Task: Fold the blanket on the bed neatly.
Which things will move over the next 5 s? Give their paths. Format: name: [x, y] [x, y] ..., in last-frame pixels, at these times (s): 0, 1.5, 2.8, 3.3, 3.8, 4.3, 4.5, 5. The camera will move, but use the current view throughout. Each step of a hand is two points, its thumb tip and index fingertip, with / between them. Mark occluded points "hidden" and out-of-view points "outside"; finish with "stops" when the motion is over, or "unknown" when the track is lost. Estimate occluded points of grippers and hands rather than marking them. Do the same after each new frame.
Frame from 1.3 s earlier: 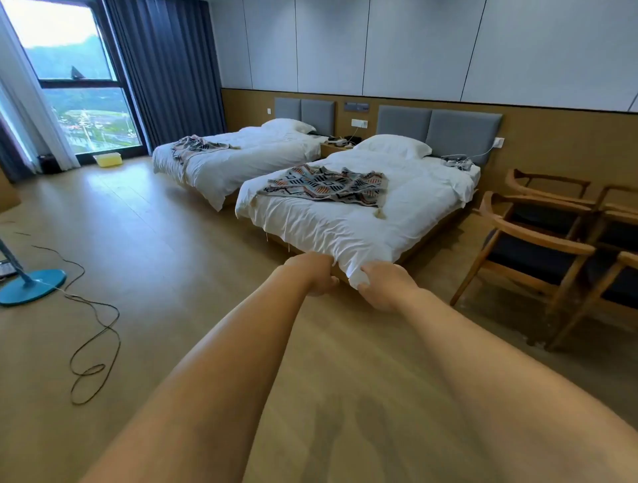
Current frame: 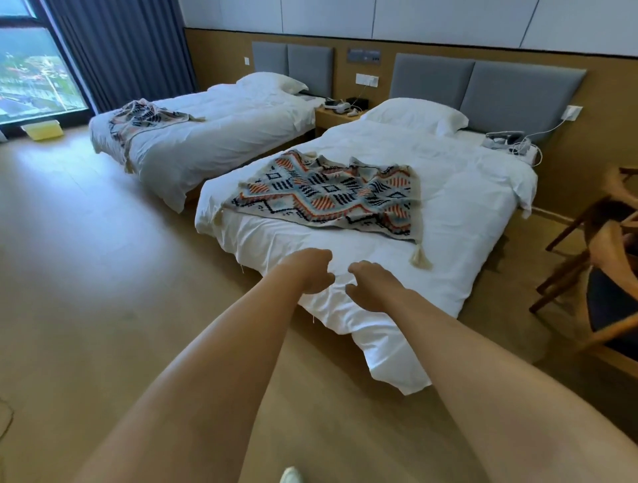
patterned knit blanket with tassels: [329, 192] [344, 194] [344, 204] [352, 206] [349, 203] [323, 196] [323, 196] [317, 188]
left hand: [333, 271]/[328, 252] [371, 233]/[376, 222] [361, 262]/[368, 260] [377, 261]/[387, 261] [378, 265]/[385, 263] [292, 221]/[296, 219] [266, 208]/[269, 206] [236, 194]/[236, 193]
right hand: [348, 282]/[350, 268] [396, 238]/[400, 228] [405, 276]/[402, 271] [420, 283]/[422, 284] [399, 272]/[406, 271] [308, 226]/[312, 225] [281, 214]/[286, 213] [250, 195]/[253, 195]

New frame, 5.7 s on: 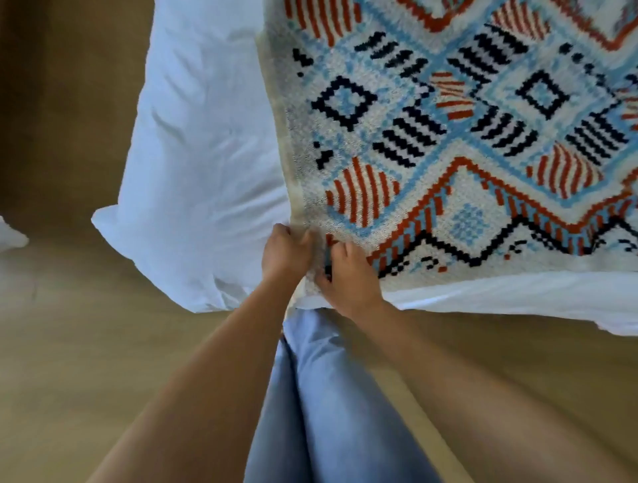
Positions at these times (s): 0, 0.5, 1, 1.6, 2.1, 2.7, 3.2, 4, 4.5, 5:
patterned knit blanket with tassels: [488, 119] [441, 132] [419, 130] [402, 118] [428, 105] [435, 131] [422, 137] [387, 104] [382, 86] [389, 108]
left hand: [309, 226]/[294, 235] [307, 186]/[297, 195] [213, 159]/[197, 165] [218, 210]/[219, 200] [232, 212]/[237, 205] outside outside outside outside [224, 42]/[243, 57]
right hand: [316, 267]/[332, 253] [308, 252]/[323, 243] [203, 239]/[220, 231] [217, 266]/[244, 256] [203, 231]/[225, 228] [245, 10]/[269, 16] [260, 17]/[280, 19] outside [183, 2]/[215, 19] [224, 112]/[244, 113]

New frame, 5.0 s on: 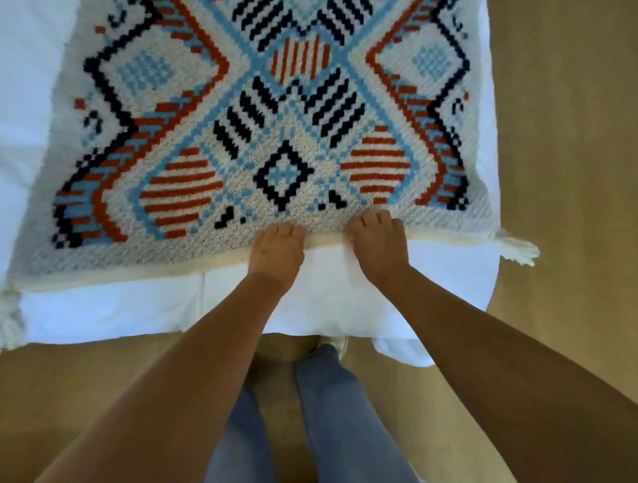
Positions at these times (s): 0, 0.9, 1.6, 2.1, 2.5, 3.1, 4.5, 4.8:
patterned knit blanket with tassels: [284, 100] [283, 83] [262, 109] [276, 15] [276, 15] [276, 15] [295, 27] [294, 46]
left hand: [289, 243]/[295, 226] [354, 292]/[358, 265] [463, 279]/[451, 263] [501, 91]/[484, 88] outside outside outside outside
right hand: [366, 235]/[357, 220] [454, 272]/[476, 241] [483, 281]/[483, 275] [561, 95]/[552, 98] outside outside outside outside

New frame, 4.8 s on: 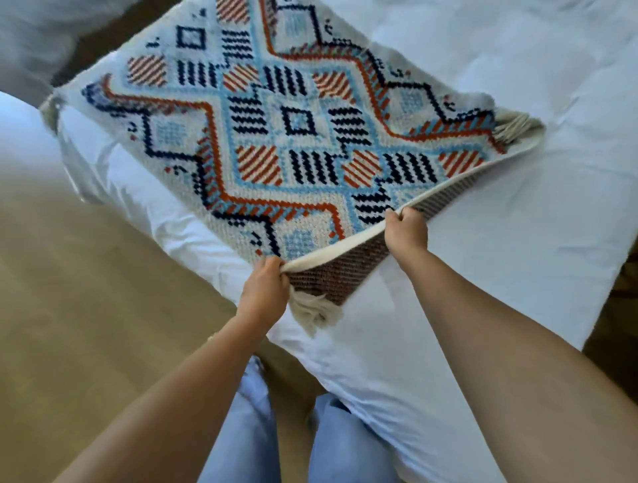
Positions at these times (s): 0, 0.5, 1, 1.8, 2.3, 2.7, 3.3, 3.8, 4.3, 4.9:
patterned knit blanket with tassels: [294, 139] [283, 129] [278, 130] [249, 105] [257, 109] [218, 92] [225, 95] [229, 124] [229, 131] [233, 119]
left hand: [281, 268]/[283, 271] [146, 174]/[153, 178] [80, 93]/[78, 107] [53, 93]/[54, 103] [61, 33]/[77, 40] outside outside outside [293, 51]/[323, 56] outside
right hand: [390, 209]/[393, 223] [272, 125]/[266, 137] [182, 47]/[171, 48] [113, 37]/[102, 39] [105, 31]/[112, 39] outside outside [224, 26]/[221, 34] [265, 49]/[262, 61] outside

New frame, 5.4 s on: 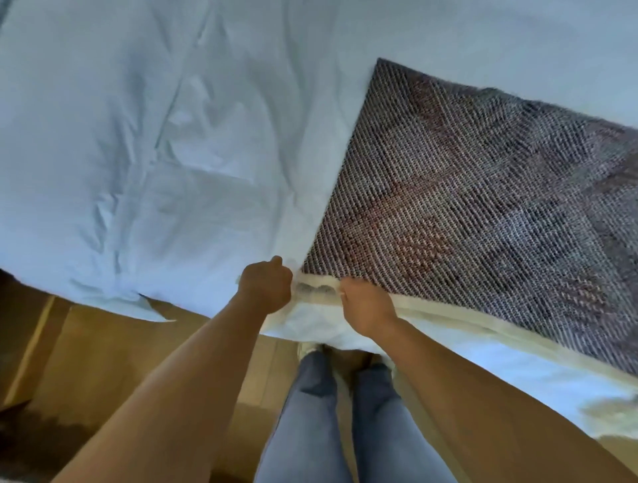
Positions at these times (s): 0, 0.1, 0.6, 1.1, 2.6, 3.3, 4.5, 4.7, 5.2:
patterned knit blanket with tassels: [488, 204] [477, 206] [468, 208] [519, 216] [461, 193] [415, 190] [416, 183] [415, 185] [418, 169]
left hand: [278, 280]/[279, 280] [261, 289]/[262, 292] [291, 313]/[282, 278] [460, 290]/[450, 262] [460, 170]/[451, 178] [338, 212]/[326, 215] [355, 162]/[337, 159] [374, 109]/[358, 121] [379, 81]/[375, 88]
right hand: [345, 292]/[342, 287] [342, 300]/[335, 294] [350, 303]/[351, 300] [498, 303]/[498, 306] [434, 231]/[444, 236] [318, 267]/[331, 269] [364, 189]/[366, 188] [371, 147]/[373, 147] [391, 99]/[398, 87]

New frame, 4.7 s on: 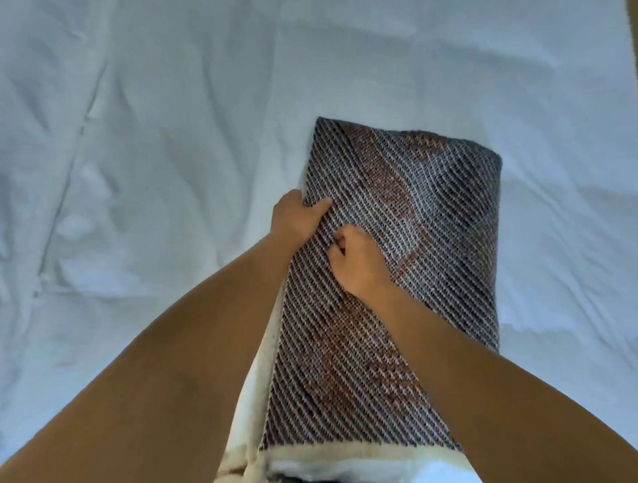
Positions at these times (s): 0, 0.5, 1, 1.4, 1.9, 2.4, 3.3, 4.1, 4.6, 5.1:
patterned knit blanket with tassels: [391, 279] [392, 256] [397, 257] [405, 248] [399, 270] [396, 281] [391, 274] [391, 274] [390, 292] [419, 357]
left hand: [330, 193]/[312, 202] [331, 148]/[328, 154] [416, 144]/[401, 135] [440, 151]/[414, 152] [427, 193]/[418, 164] [408, 274]/[387, 242] [377, 344]/[353, 305] [384, 169]/[352, 148] [367, 176]/[344, 134] [357, 255]/[342, 237]
right hand: [332, 244]/[335, 239] [349, 172]/[354, 154] [418, 155]/[434, 150] [454, 152]/[483, 167] [434, 213]/[445, 191] [419, 291]/[431, 259] [405, 350]/[410, 311] [432, 191]/[436, 155] [463, 183]/[496, 168] [558, 286]/[593, 279]

